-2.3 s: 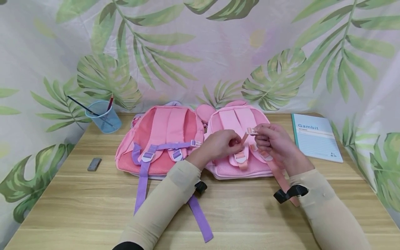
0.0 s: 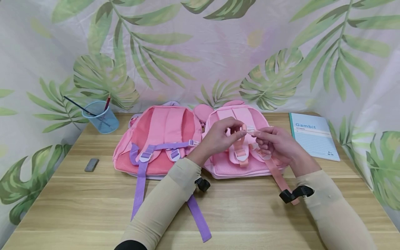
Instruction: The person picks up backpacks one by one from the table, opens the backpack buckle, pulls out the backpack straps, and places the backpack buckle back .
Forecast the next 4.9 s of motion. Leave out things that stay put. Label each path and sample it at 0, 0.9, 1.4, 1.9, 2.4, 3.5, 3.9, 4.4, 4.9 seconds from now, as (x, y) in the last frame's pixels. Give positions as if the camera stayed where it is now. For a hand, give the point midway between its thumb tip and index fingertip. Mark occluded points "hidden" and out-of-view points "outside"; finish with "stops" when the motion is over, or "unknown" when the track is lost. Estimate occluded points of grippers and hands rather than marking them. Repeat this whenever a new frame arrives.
left hand: (237, 131) (238, 132) (238, 133) (238, 139) (235, 145) (233, 151) (234, 149) (242, 131) (240, 130)

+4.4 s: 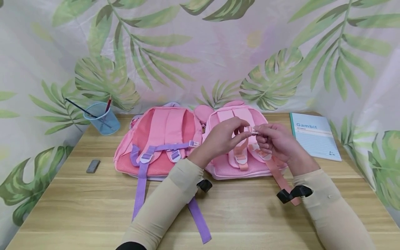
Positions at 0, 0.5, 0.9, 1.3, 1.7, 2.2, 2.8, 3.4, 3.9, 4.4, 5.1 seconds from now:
peach chest strap with pink buckle: (248, 132) (249, 130) (249, 130) (249, 130) (248, 131) (251, 131) (251, 137) (252, 136) (252, 135) (258, 138) (262, 144)
left hand: (242, 132) (240, 130) (240, 131) (240, 132) (241, 134) (242, 134) (235, 147) (233, 151) stops
right hand: (246, 131) (247, 134) (244, 133) (243, 133) (244, 134) (249, 131) (249, 131) (259, 128) (259, 128) (270, 130) (275, 140)

